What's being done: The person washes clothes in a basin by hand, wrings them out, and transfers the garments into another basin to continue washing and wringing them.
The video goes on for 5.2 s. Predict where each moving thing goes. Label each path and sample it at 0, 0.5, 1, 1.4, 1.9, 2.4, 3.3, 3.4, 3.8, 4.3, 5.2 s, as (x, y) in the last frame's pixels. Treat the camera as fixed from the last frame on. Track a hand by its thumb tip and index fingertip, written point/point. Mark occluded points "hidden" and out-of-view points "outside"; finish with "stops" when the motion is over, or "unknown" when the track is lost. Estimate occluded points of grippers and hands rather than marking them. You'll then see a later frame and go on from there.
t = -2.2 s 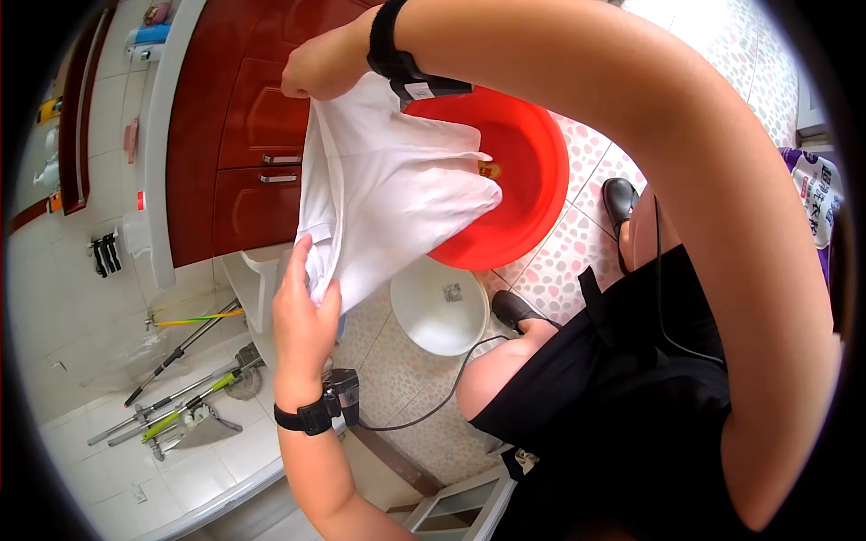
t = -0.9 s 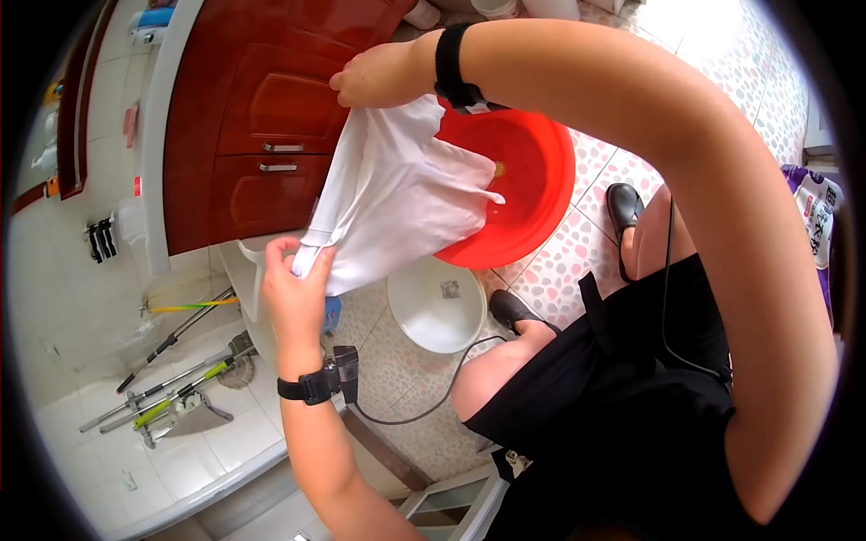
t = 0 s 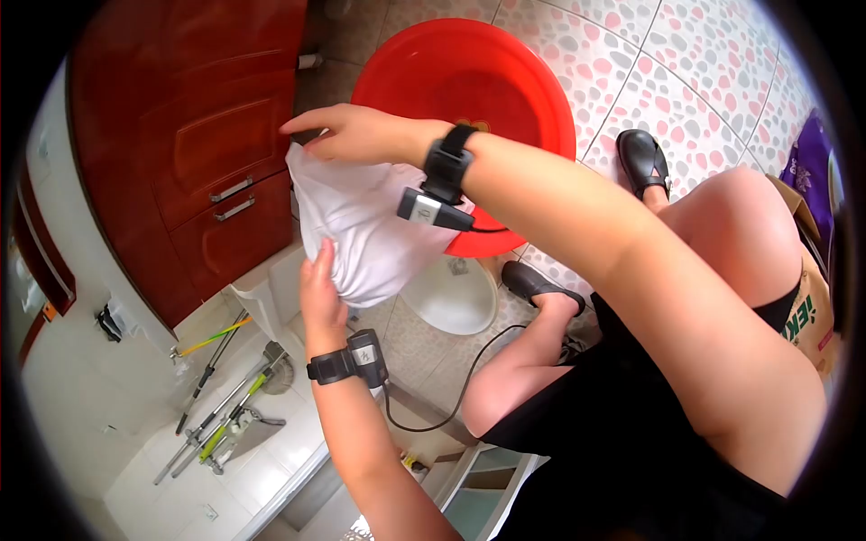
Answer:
white printed T-shirt: (368, 223) (366, 249) (348, 249) (390, 227) (415, 192) (362, 124) (503, 151) (501, 149) (484, 120) stops
white plastic basin: (453, 295) (453, 295) (453, 295) (453, 295) (453, 295) (453, 295) (453, 295) (453, 295) (453, 295) (453, 295) (397, 322)
left hand: (331, 238)/(340, 232) (265, 276)/(294, 247) (232, 288)/(259, 258) (317, 254)/(335, 240) (326, 301)/(312, 273) (274, 271)/(262, 263) (496, 253)/(503, 239) (491, 248)/(497, 234) (375, 189)/(352, 186) (395, 326)/(396, 326) (418, 361)/(423, 357)
right hand: (316, 143)/(290, 129) (463, 179)/(467, 182) (466, 188)/(461, 188) (363, 172)/(346, 144) (327, 211)/(351, 197) (276, 108)/(269, 105) (533, 133)/(526, 135) (532, 128)/(527, 128) (453, 64)/(447, 58) (499, 157)/(493, 155) (325, 203)/(312, 194)

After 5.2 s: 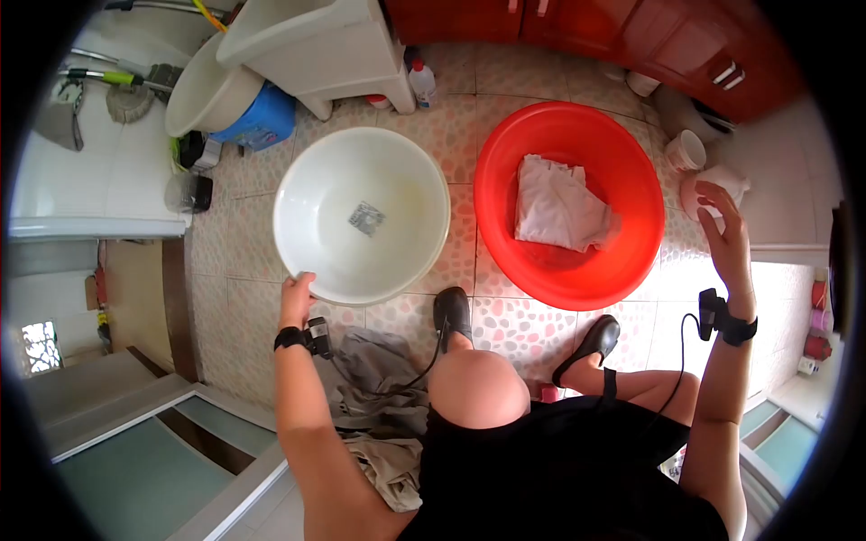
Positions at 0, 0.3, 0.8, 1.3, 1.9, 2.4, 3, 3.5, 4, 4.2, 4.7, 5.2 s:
white plastic basin: (361, 216) (387, 174) (563, 170) (634, 187) (635, 188) (628, 150) (627, 144) (627, 147) (626, 149) (624, 151) (572, 147) (374, 158)
left hand: (311, 269)/(310, 270) (295, 209)/(294, 215) (529, 113)/(498, 114) (649, 152)/(624, 145) (654, 166)/(634, 158) (650, 146)/(634, 131) (648, 140)/(635, 125) (650, 142)/(637, 126) (653, 144)/(638, 128) (651, 145)/(638, 130) (536, 90)/(508, 95) (306, 179)/(314, 189)
right hand: (704, 202)/(700, 185) (770, 210)/(766, 190) (783, 254)/(780, 239) (799, 272)/(796, 259) (801, 277)/(798, 268) (800, 276)/(798, 268) (795, 271)/(792, 263) (794, 270)/(791, 262) (794, 269)/(791, 262) (792, 268)/(790, 261) (788, 264)/(788, 255) (747, 246)/(746, 237)

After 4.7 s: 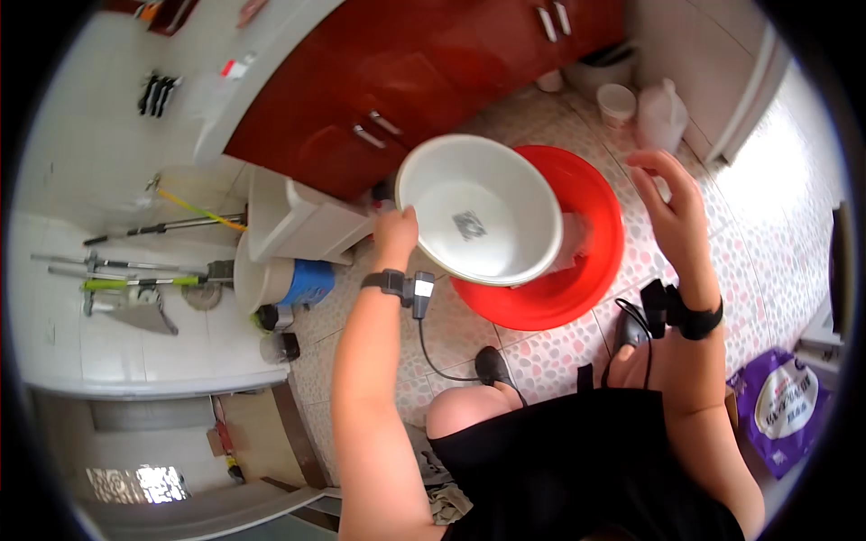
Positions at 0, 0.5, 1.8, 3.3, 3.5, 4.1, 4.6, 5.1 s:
white printed T-shirt: (571, 237) (571, 237) (571, 237) (516, 256) (511, 255) (515, 255) (521, 257) (508, 253)
white plastic basin: (478, 210) (375, 287) (371, 298) stops
large red basin: (555, 250) (555, 250) (535, 243) (533, 271) stops
left hand: (408, 206)/(400, 218) (336, 319)/(344, 323) (365, 327)/(362, 333) (533, 271)/(544, 272) (522, 272)/(536, 273) (532, 269)/(543, 272) (536, 276)/(539, 271) (499, 259)/(517, 254)
right hand: (640, 171)/(638, 161) (596, 196)/(593, 187) (590, 292)/(592, 276) (533, 256)/(540, 263) (527, 275)/(533, 279) (531, 269)/(536, 268) (555, 270)/(551, 265) (533, 257)/(529, 262)

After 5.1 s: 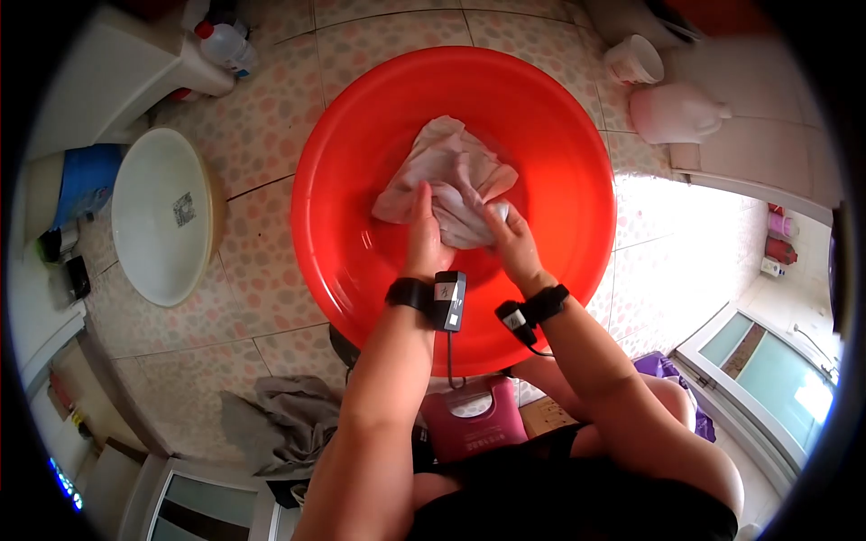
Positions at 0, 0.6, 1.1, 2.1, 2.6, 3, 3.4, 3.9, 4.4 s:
left hand: (419, 184)/(452, 183) (453, 200)/(471, 206) (453, 198)/(468, 200) (455, 199)/(464, 204) (424, 184)/(437, 188) (453, 191)/(470, 203) (448, 183)/(450, 180) (455, 186)/(461, 187) (478, 186)/(484, 192)
right hand: (490, 204)/(474, 206) (471, 193)/(471, 196) (470, 199)/(473, 187) (468, 196)/(471, 205) (533, 167)/(506, 164) (478, 207)/(482, 200) (456, 186)/(468, 184) (468, 186)/(471, 192) (479, 194)/(491, 164)

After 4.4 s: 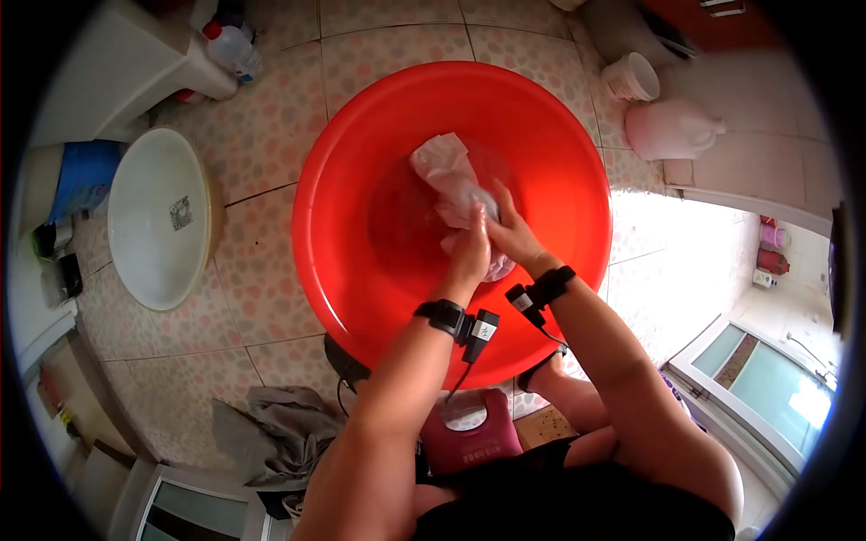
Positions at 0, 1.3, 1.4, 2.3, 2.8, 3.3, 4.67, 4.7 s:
white printed T-shirt: (456, 187) (450, 213) (450, 209) (453, 231) (478, 237) (459, 240) (487, 219) (487, 217)
left hand: (482, 201)/(486, 207) (467, 219)/(477, 229) (463, 213)/(475, 224) (443, 199)/(457, 209) (451, 202)/(459, 201) (437, 203)/(456, 213) (453, 187)/(480, 184) (453, 185)/(478, 182)
right hand: (482, 209)/(494, 180) (474, 207)/(477, 221) (472, 212)/(473, 228) (456, 238)/(457, 236) (470, 199)/(473, 208) (459, 223)/(467, 220) (523, 201)/(516, 158) (522, 199)/(514, 161)

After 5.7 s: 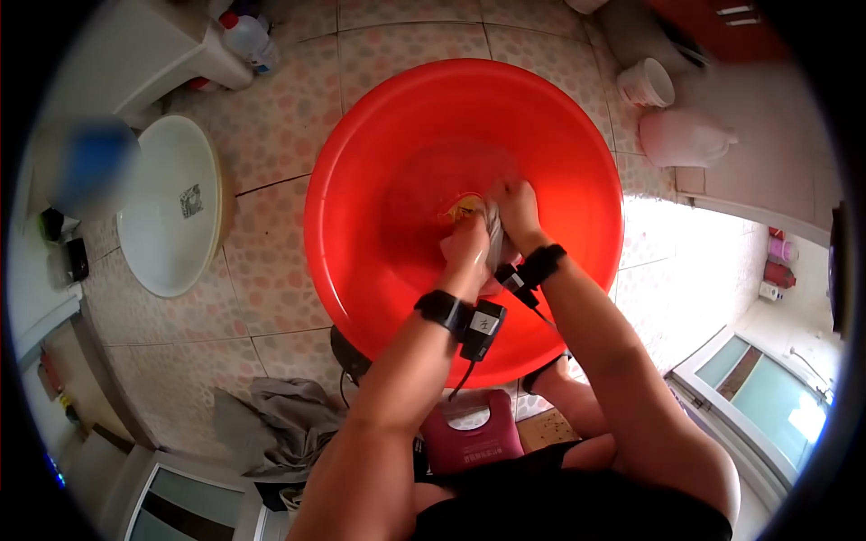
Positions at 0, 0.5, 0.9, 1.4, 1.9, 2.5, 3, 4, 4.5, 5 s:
white printed T-shirt: (492, 233) (470, 236) (494, 226) (478, 222) (490, 199) (530, 155) (519, 183) (494, 253) (474, 201) (423, 199)
left hand: (469, 204)/(477, 215) (459, 191)/(483, 202) (470, 193)/(484, 202) (454, 178)/(474, 185) (486, 182)/(492, 170) (374, 108)/(385, 73) (296, 133)/(325, 113) (344, 269)/(361, 263) (452, 201)/(433, 184) (426, 198)/(456, 215)
right hand: (487, 187)/(488, 194) (468, 215)/(476, 217) (496, 174)/(494, 177) (474, 204)/(484, 188) (520, 181)/(499, 180) (692, 144)/(671, 127) (691, 212)/(671, 193) (610, 285)/(594, 269) (539, 208)/(549, 181) (461, 207)/(470, 183)

